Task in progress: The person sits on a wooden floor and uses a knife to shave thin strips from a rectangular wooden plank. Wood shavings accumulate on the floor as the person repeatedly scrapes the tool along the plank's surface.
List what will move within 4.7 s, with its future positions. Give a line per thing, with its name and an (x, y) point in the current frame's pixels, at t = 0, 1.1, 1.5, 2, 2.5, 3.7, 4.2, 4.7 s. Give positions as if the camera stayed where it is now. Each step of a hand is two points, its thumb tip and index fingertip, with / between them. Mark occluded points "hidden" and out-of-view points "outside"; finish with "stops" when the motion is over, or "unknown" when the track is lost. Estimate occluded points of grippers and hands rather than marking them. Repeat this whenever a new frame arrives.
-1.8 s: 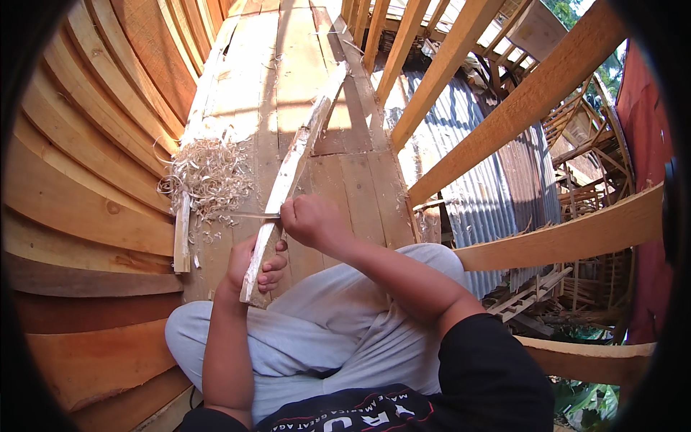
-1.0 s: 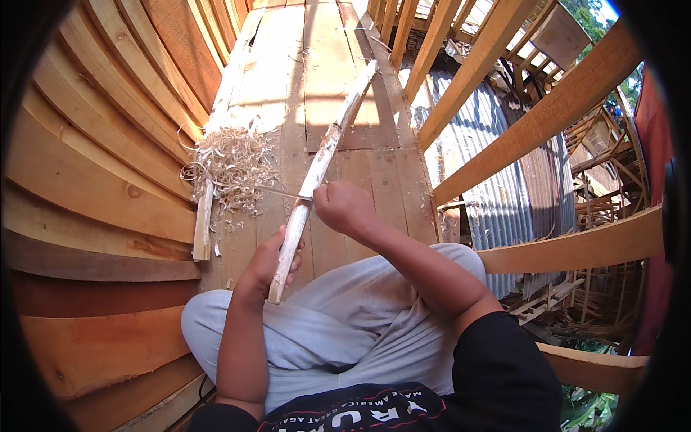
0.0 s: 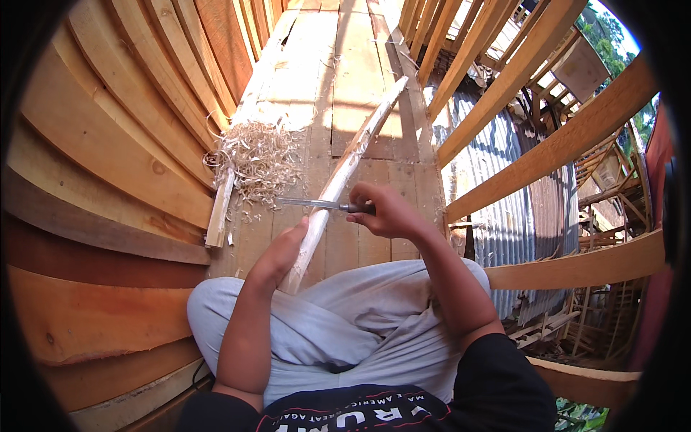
knife with dark handle: (327, 205) (337, 183) (330, 187) (331, 191) (333, 191) (335, 186) (324, 194) (342, 176)
right hand: (350, 204)/(357, 206) (358, 174)/(365, 192) (345, 186)/(361, 199) (348, 195)/(355, 202) (352, 179)/(361, 199) (349, 181)/(360, 199) (348, 180)/(357, 197) (360, 167)/(366, 185)

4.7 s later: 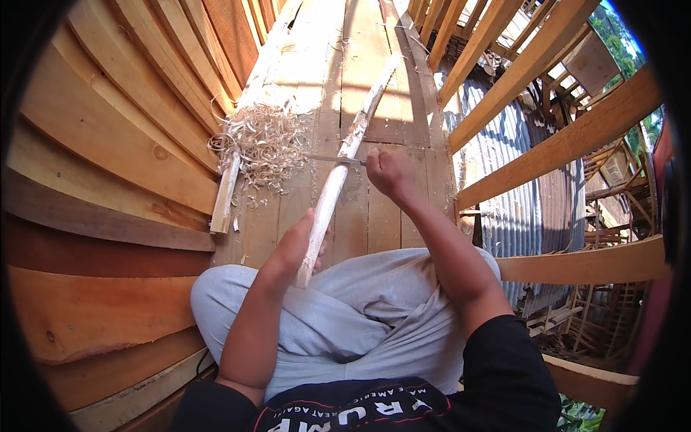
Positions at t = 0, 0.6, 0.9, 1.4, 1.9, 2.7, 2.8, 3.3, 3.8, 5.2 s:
knife with dark handle: (350, 161) (342, 171) (333, 181) (343, 159) (351, 156) (346, 163) (347, 151) (342, 153) (329, 173) (320, 190)
left hand: (309, 208)/(326, 234) (310, 209)/(319, 230) (310, 208)/(322, 232) (309, 210)/(322, 231) (310, 211)/(324, 231) (311, 208)/(327, 232) (310, 208)/(326, 232) (310, 212)/(324, 234) (305, 216)/(320, 239) (307, 210)/(310, 227)
right hand: (369, 152)/(375, 170) (360, 162)/(372, 181) (357, 164)/(370, 182) (364, 156)/(375, 176) (365, 150)/(373, 169) (363, 150)/(373, 170) (366, 147)/(374, 168) (360, 148)/(369, 168) (358, 152)/(367, 171) (352, 163)/(364, 179)

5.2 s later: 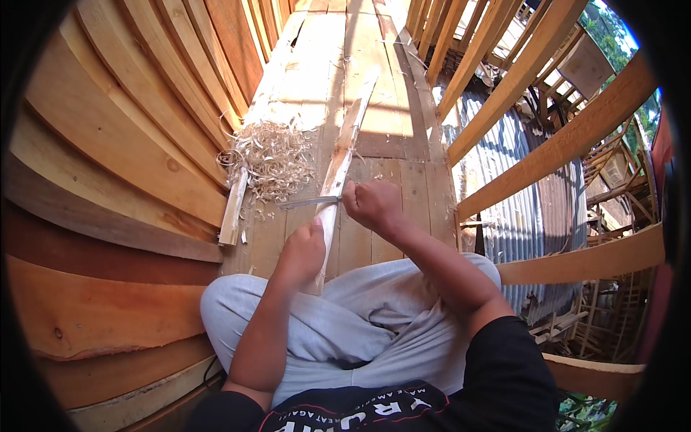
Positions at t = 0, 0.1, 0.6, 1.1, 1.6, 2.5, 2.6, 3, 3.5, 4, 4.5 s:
knife with dark handle: (329, 200) (343, 181) (343, 182) (337, 179) (341, 179) (331, 198) (349, 174) (329, 199) (330, 197) (337, 192) (341, 187)
left hand: (317, 219)/(319, 235) (317, 218)/(319, 235) (321, 222)/(322, 240) (324, 224)/(325, 242) (314, 221)/(319, 238) (319, 220)/(320, 240) (321, 219)/(322, 239) (318, 220)/(320, 237) (322, 222)/(320, 238) (328, 221)/(324, 238) (334, 220)/(329, 238)

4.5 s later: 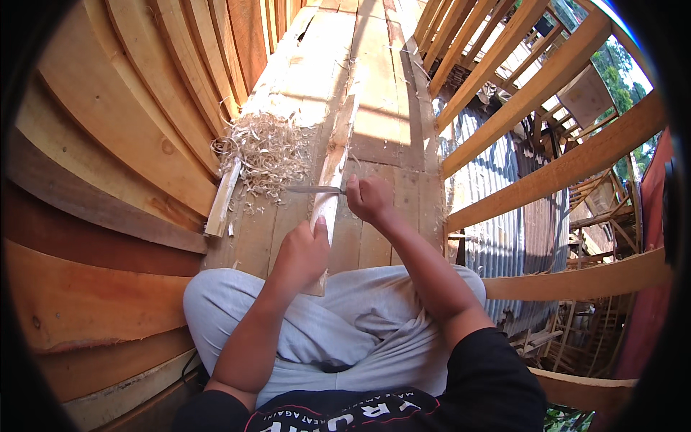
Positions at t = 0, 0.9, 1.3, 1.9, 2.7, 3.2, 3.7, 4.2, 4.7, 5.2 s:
knife with dark handle: (334, 190) (354, 156) (380, 138) (355, 153) (347, 161) (392, 137) (303, 94) (417, 197) (373, 199) (383, 182)
left hand: (327, 224)/(318, 241) (330, 225)/(323, 242) (326, 225)/(320, 245) (324, 226)/(318, 243) (326, 228)/(316, 243) (325, 223)/(316, 237) (327, 220)/(317, 230) (324, 202)/(335, 225) (314, 203)/(327, 225) (319, 204)/(333, 225)
right hand: (356, 172)/(361, 189) (379, 152)/(383, 168) (380, 151)/(386, 165) (369, 163)/(366, 167) (353, 164)/(366, 193) (394, 139)/(394, 166) (296, 116)/(322, 121) (412, 195)/(411, 197) (365, 208)/(369, 203) (375, 185)/(379, 179)

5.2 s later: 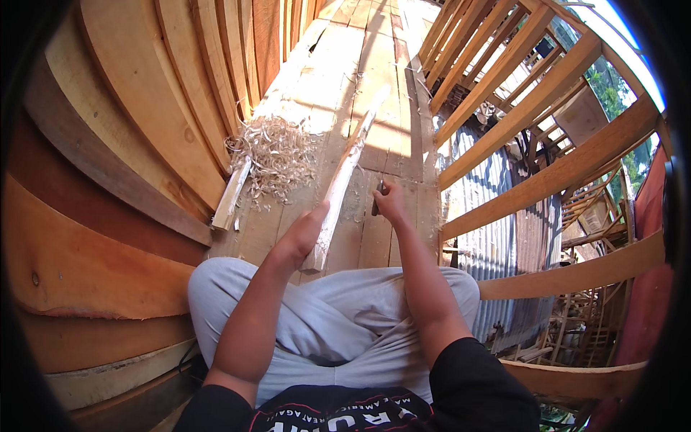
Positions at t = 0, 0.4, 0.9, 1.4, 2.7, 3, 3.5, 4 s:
long pale wooden plank: (342, 178) (336, 177) (336, 173) (336, 173) (344, 176) (337, 176) (336, 174) (329, 173)
knife with dark handle: (380, 190) (352, 188) (338, 203) (327, 219) (361, 196) (308, 194) (309, 204) (310, 215)
left hand: (325, 202)/(335, 223) (323, 203)/(332, 223) (321, 199)/(330, 224) (319, 198)/(329, 221) (323, 198)/(332, 222) (318, 196)/(327, 220) (313, 195)/(323, 221) (306, 193)/(317, 217)
right hand: (373, 193)/(377, 187) (360, 188)/(364, 190) (342, 207)/(347, 211) (326, 219)/(330, 222) (337, 216)/(353, 204) (316, 235)/(326, 206) (309, 240)/(316, 223) (323, 227)/(323, 220)

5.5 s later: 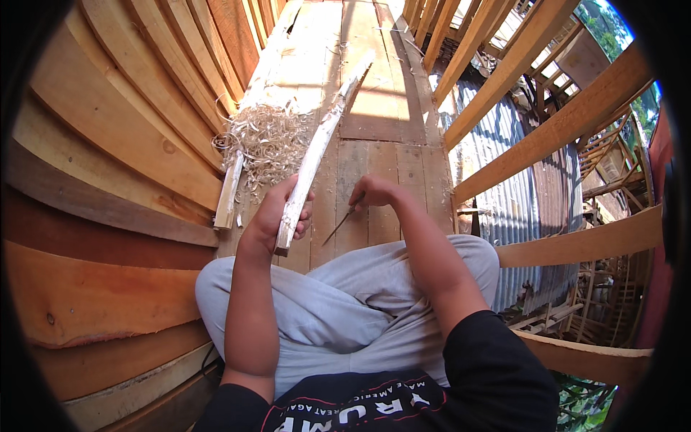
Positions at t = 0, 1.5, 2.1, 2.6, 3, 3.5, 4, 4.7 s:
long pale wooden plank: (317, 148) (320, 147) (319, 146) (316, 147) (324, 145) (318, 145) (322, 143) (348, 152)
knife with dark handle: (345, 217) (353, 171) (354, 178) (358, 179) (357, 168) (357, 152) (350, 169) (320, 180)
left hand: (294, 174)/(310, 197) (295, 175)/(312, 197) (295, 175)/(311, 200) (295, 176)/(311, 199) (298, 175)/(313, 199) (296, 176)/(311, 200) (297, 174)/(312, 198) (337, 196)/(349, 210)
right hand: (358, 206)/(352, 199) (367, 176)/(367, 168) (368, 176)/(365, 169) (374, 172)/(373, 164) (370, 172)/(369, 163) (369, 158)/(370, 153) (345, 191)/(349, 185) (310, 197)/(315, 198)

